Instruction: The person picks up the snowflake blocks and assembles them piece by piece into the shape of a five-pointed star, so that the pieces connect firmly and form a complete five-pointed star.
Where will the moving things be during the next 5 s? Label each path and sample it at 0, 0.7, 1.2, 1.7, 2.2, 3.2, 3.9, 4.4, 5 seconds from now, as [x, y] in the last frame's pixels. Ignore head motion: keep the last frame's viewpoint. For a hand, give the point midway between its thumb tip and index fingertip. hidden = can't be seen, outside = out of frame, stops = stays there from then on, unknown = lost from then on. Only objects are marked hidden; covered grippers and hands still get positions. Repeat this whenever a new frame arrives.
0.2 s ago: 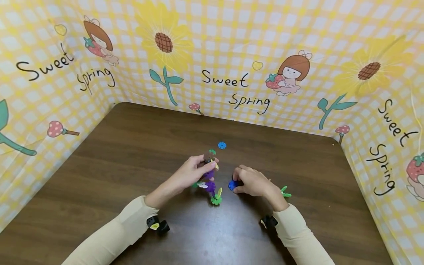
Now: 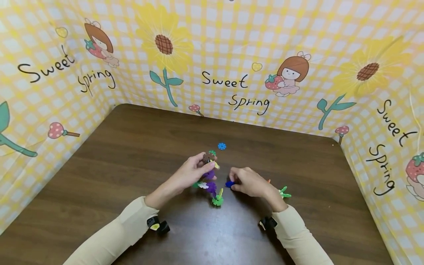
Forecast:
purple, white and green snowflake block chain: [210, 186] [211, 185] [214, 184] [216, 183] [229, 186] [223, 195] stops
blue, brown and yellow snowflake block segment: [210, 160] [210, 157] [211, 156] [211, 155] [217, 165] [210, 173] stops
dark blue snowflake block: [230, 184] [225, 167] [223, 164] [223, 162] [227, 165] [220, 172] stops
orange and pink snowflake block segment: [269, 182] [269, 182] [269, 182] [269, 182] [269, 182] [269, 182] [250, 182] [245, 167] [234, 167]
left hand: [209, 161] [207, 158] [208, 157] [208, 157] [216, 166] [215, 176] stops
right hand: [225, 184] [217, 171] [216, 169] [216, 167] [220, 168] [246, 178] [243, 182] [232, 167] [227, 163]

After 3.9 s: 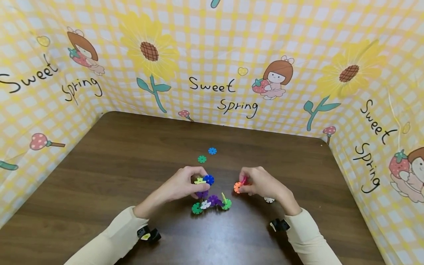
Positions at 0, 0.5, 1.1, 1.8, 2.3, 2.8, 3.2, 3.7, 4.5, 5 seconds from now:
purple, white and green snowflake block chain: [211, 202] [211, 203] [211, 202] [210, 199] [210, 202] [212, 202] [214, 195] [217, 197] [197, 205] [199, 205]
blue, brown and yellow snowflake block segment: [198, 180] [199, 181] [199, 180] [198, 179] [197, 181] [196, 182] [197, 191] [194, 195] [175, 197] [178, 196]
dark blue snowflake block: [209, 180] [210, 181] [209, 180] [207, 177] [207, 179] [203, 179] [200, 183] [200, 186] [183, 188] [186, 187]
orange and pink snowflake block segment: [240, 185] [233, 171] [221, 172] [218, 170] [215, 171] [210, 170] [208, 169] [195, 173] [181, 175] [183, 172]
left hand: [202, 185] [202, 186] [202, 184] [202, 181] [203, 181] [204, 175] [201, 172] [190, 173] [180, 173] [181, 171]
right hand: [233, 186] [221, 172] [216, 167] [214, 167] [210, 167] [205, 166] [205, 177] [196, 176] [193, 159] [196, 164]

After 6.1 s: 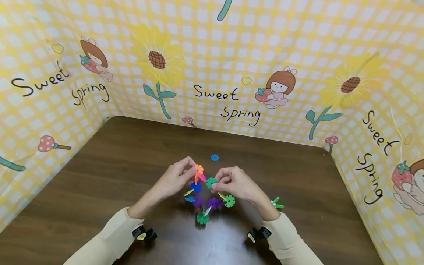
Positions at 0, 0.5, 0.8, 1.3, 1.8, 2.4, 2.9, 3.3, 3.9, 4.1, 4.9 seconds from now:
purple, white and green snowflake block chain: [212, 205] [213, 204] [214, 204] [218, 202] [220, 200] [220, 197] [215, 203] [216, 204] stops
blue, brown and yellow snowflake block segment: [189, 197] [190, 196] [191, 196] [196, 195] [200, 191] [198, 193] [194, 199] [195, 199] [195, 201] [197, 201] [196, 197]
dark blue snowflake block: [195, 187] [197, 186] [199, 186] [202, 186] [206, 181] [204, 184] [200, 191] [202, 192] [202, 193] [203, 194] [203, 190]
green snowflake block: [211, 183] [212, 181] [213, 180] [216, 177] [217, 173] [216, 174] [213, 183] stops
white and light green snowflake block segment: [276, 203] [276, 203] [276, 203] [276, 203] [276, 203] [276, 203] [276, 203] [269, 203] [255, 198] [250, 189] [232, 180]
left hand: [191, 170] [190, 168] [191, 168] [202, 171] [204, 169] [204, 173] [203, 182] [204, 182] [204, 183] [204, 183] [202, 177]
right hand: [206, 185] [208, 183] [208, 183] [210, 177] [210, 174] [217, 173] [253, 182] [258, 199] [243, 198] [243, 186] [227, 181]

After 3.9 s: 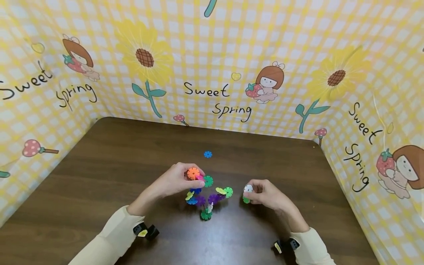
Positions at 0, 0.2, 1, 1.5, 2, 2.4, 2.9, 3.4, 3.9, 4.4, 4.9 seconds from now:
purple, white and green snowflake block chain: [212, 202] [215, 200] [213, 198] [216, 198] [221, 200] [220, 200] [219, 200] [220, 200] [223, 195] [214, 200] [208, 203]
blue, brown and yellow snowflake block segment: [189, 199] [191, 199] [190, 195] [194, 198] [196, 200] [196, 200] [195, 200] [197, 204] [200, 210] [193, 219] [185, 223]
dark blue snowflake block: [196, 191] [197, 191] [197, 188] [199, 191] [201, 192] [201, 192] [201, 194] [200, 194] [202, 200] [193, 205] [186, 207]
orange and pink snowflake block segment: [194, 174] [194, 176] [194, 173] [195, 176] [197, 178] [195, 178] [196, 179] [195, 179] [197, 186] [188, 201] [178, 201]
green snowflake block: [208, 181] [209, 181] [208, 178] [209, 178] [211, 180] [209, 180] [210, 181] [210, 181] [203, 187] [196, 192] [190, 197]
white and light green snowflake block segment: [248, 192] [242, 184] [225, 175] [226, 175] [225, 176] [223, 177] [223, 177] [222, 173] [212, 177] [202, 179] [195, 180]
left hand: [198, 180] [198, 181] [195, 175] [200, 179] [202, 181] [201, 181] [202, 182] [202, 183] [205, 185] [198, 186] [191, 187]
right hand: [237, 194] [236, 182] [221, 177] [221, 177] [220, 178] [218, 180] [219, 179] [217, 176] [207, 177] [204, 164] [199, 155]

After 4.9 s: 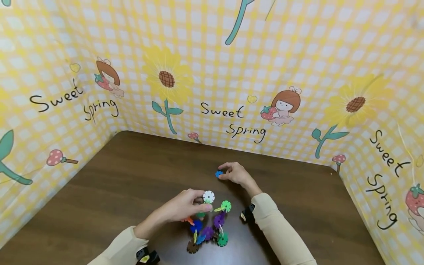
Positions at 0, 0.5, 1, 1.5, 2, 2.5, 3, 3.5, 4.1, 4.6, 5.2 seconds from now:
purple, white and green snowflake block chain: [219, 224] [222, 221] [223, 218] [227, 221] [230, 220] [228, 220] [230, 217] stops
blue, brown and yellow snowflake block segment: [194, 244] [197, 243] [198, 238] [199, 237] [204, 235] [203, 235] [205, 234] [205, 231] stops
dark blue snowflake block: [196, 226] [198, 224] [199, 220] [202, 219] [206, 217] [204, 217] [207, 217] [207, 215] [205, 213] [205, 216] [207, 219]
orange and pink snowflake block segment: [189, 219] [188, 215] [190, 212] [192, 209] [196, 209] [194, 209] [196, 210] [197, 208] [196, 206] [197, 210] [199, 217]
green snowflake block: [201, 216] [202, 210] [203, 206] [206, 202] [208, 201] [206, 201] [209, 201] [210, 200] [209, 200] [209, 203] hidden
white and light green snowflake block segment: [209, 199] [208, 193] [208, 191] [210, 186] [211, 185] [208, 184] [210, 185] [212, 185] [212, 184] [214, 187] [216, 198]
light blue snowflake block: [219, 174] [220, 177] [218, 186] [222, 200] [223, 200] [221, 200] [223, 196] [223, 195] [223, 196] [223, 199] [222, 212]
left hand: [202, 205] [204, 199] [205, 196] [206, 190] [208, 187] [204, 188] [208, 189] [210, 187] [210, 187] [214, 186] [214, 205]
right hand: [211, 172] [212, 177] [208, 190] [213, 200] [213, 201] [212, 201] [213, 197] [217, 196] [225, 195] [226, 202] [227, 201]

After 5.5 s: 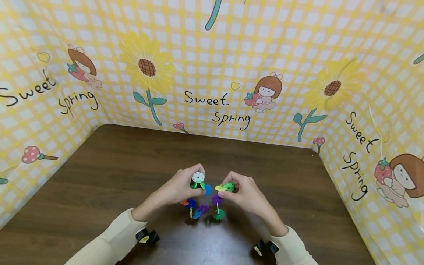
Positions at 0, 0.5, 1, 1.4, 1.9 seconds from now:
light blue snowflake block: [207, 190] [210, 188] [211, 187] [212, 187] [213, 182]
right hand: [213, 189] [212, 190] [215, 185] [217, 181] [218, 178]

